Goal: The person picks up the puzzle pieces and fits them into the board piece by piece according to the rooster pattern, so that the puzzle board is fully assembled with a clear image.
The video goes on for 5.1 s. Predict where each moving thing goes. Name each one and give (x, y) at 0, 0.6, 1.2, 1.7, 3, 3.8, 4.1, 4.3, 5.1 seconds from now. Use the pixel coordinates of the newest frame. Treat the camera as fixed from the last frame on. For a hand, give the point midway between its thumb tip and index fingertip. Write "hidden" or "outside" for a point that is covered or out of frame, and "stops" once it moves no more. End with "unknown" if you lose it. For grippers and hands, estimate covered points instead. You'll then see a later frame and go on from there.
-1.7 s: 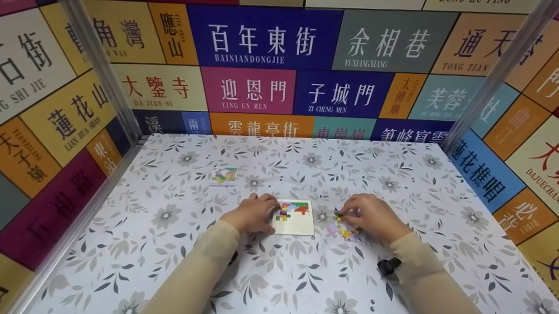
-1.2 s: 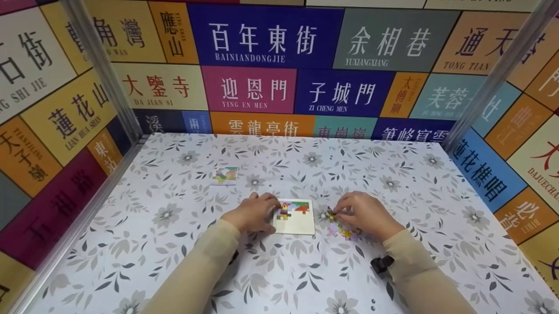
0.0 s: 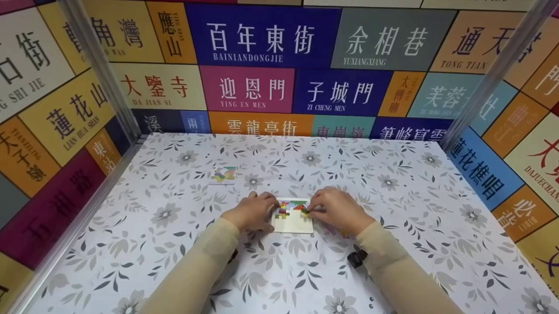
dark green and yellow puzzle piece: (305, 214) (294, 216) stops
right hand: (313, 209) (303, 211) (299, 211) (299, 212) (326, 214) (348, 213) (355, 212) (359, 210) (370, 217)

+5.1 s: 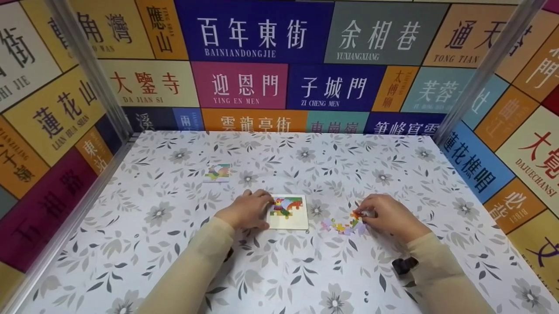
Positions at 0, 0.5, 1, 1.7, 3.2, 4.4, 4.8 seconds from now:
orange and green puzzle piece: (355, 215) (353, 209) (338, 208) (319, 211) (296, 210) stops
right hand: (364, 212) (363, 211) (348, 209) (331, 212) (304, 210) (306, 210) (316, 210)

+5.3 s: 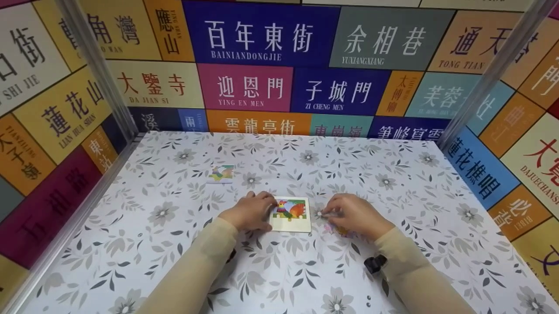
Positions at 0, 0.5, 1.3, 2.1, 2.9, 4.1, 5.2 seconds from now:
pink puzzle piece: (329, 228) (329, 228) (328, 228) (329, 224) (327, 223) (299, 223) (280, 223)
right hand: (330, 213) (336, 217) (334, 226) (333, 221) (333, 220) (307, 222) (288, 222)

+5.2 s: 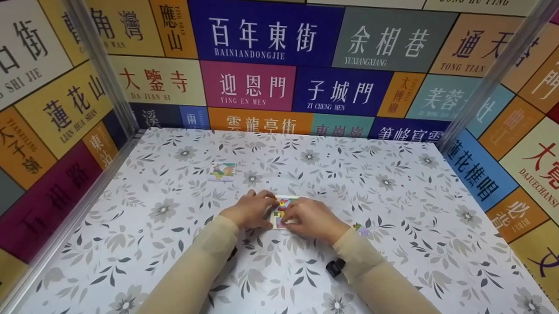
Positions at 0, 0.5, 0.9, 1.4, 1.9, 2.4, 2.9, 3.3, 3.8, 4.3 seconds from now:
right hand: (289, 220) (287, 219) (286, 220) (290, 220) (306, 219) (323, 217) (339, 217) (348, 219) (352, 227) (353, 229)

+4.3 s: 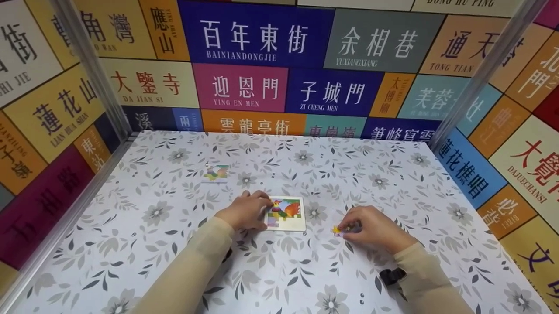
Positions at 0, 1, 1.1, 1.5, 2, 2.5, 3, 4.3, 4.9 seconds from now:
yellow and purple puzzle piece: (336, 230) (327, 225) (326, 223) (318, 222) (306, 221) (297, 219) (286, 219) stops
right hand: (346, 229) (336, 224) (334, 223) (327, 222) (315, 220) (306, 219) (295, 221) (293, 223) (317, 221)

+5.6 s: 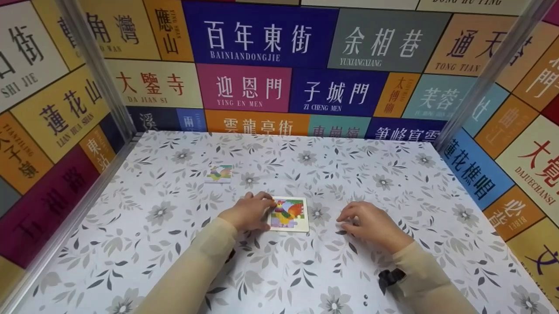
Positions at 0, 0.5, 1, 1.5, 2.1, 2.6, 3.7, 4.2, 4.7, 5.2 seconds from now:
lavender and green puzzle piece: (356, 228) (356, 228) (357, 230) (357, 228) (359, 225) (354, 226) (336, 224) (329, 223) (320, 225) (315, 225)
right hand: (345, 220) (361, 222) (366, 227) (364, 227) (365, 225) (361, 225) (343, 223) (337, 223) (329, 223) (324, 222)

